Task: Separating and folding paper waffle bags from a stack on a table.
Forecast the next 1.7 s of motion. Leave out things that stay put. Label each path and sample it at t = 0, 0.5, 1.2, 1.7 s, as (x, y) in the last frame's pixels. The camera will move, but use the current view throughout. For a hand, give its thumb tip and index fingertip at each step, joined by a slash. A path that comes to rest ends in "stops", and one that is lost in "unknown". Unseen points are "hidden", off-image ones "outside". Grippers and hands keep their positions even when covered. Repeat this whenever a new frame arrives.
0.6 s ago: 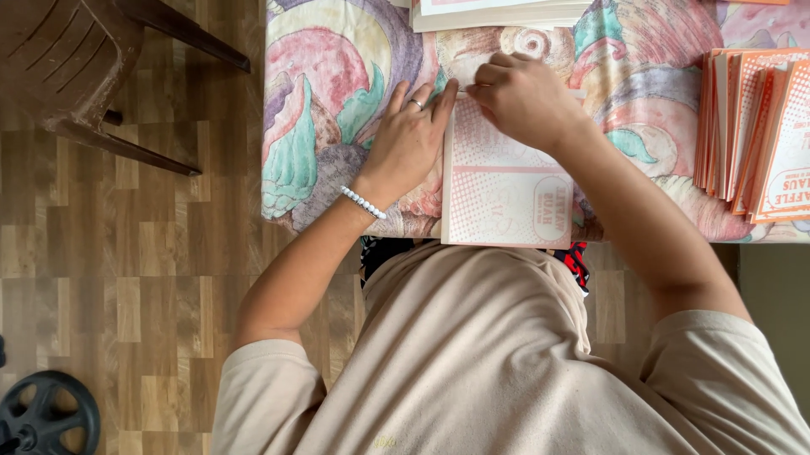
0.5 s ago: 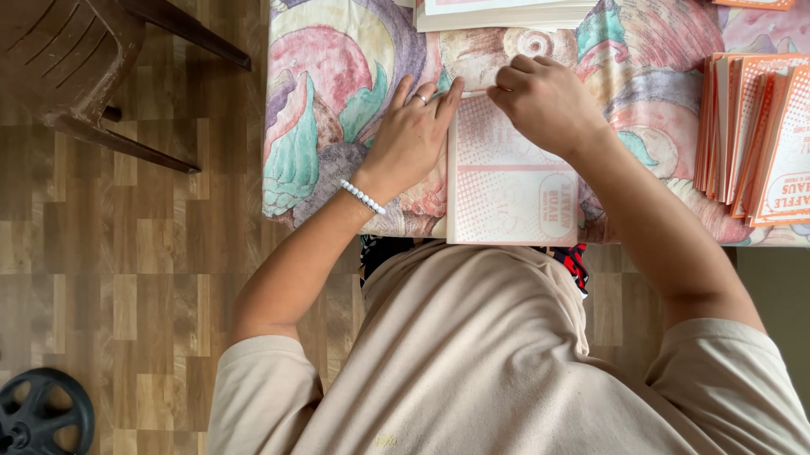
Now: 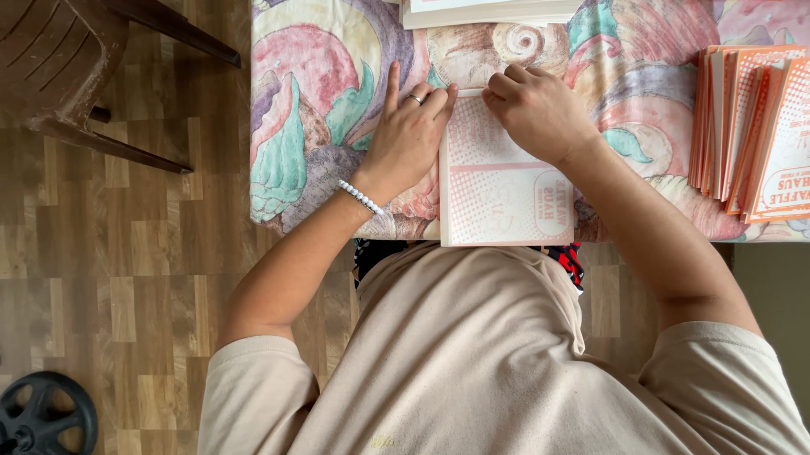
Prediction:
left hand: (449, 115)/(458, 88) (444, 117)/(455, 95) (437, 113)/(475, 73) (452, 82)/(466, 80)
right hand: (499, 93)/(503, 104) (511, 92)/(503, 98) (516, 69)/(498, 72) (519, 72)/(504, 72)

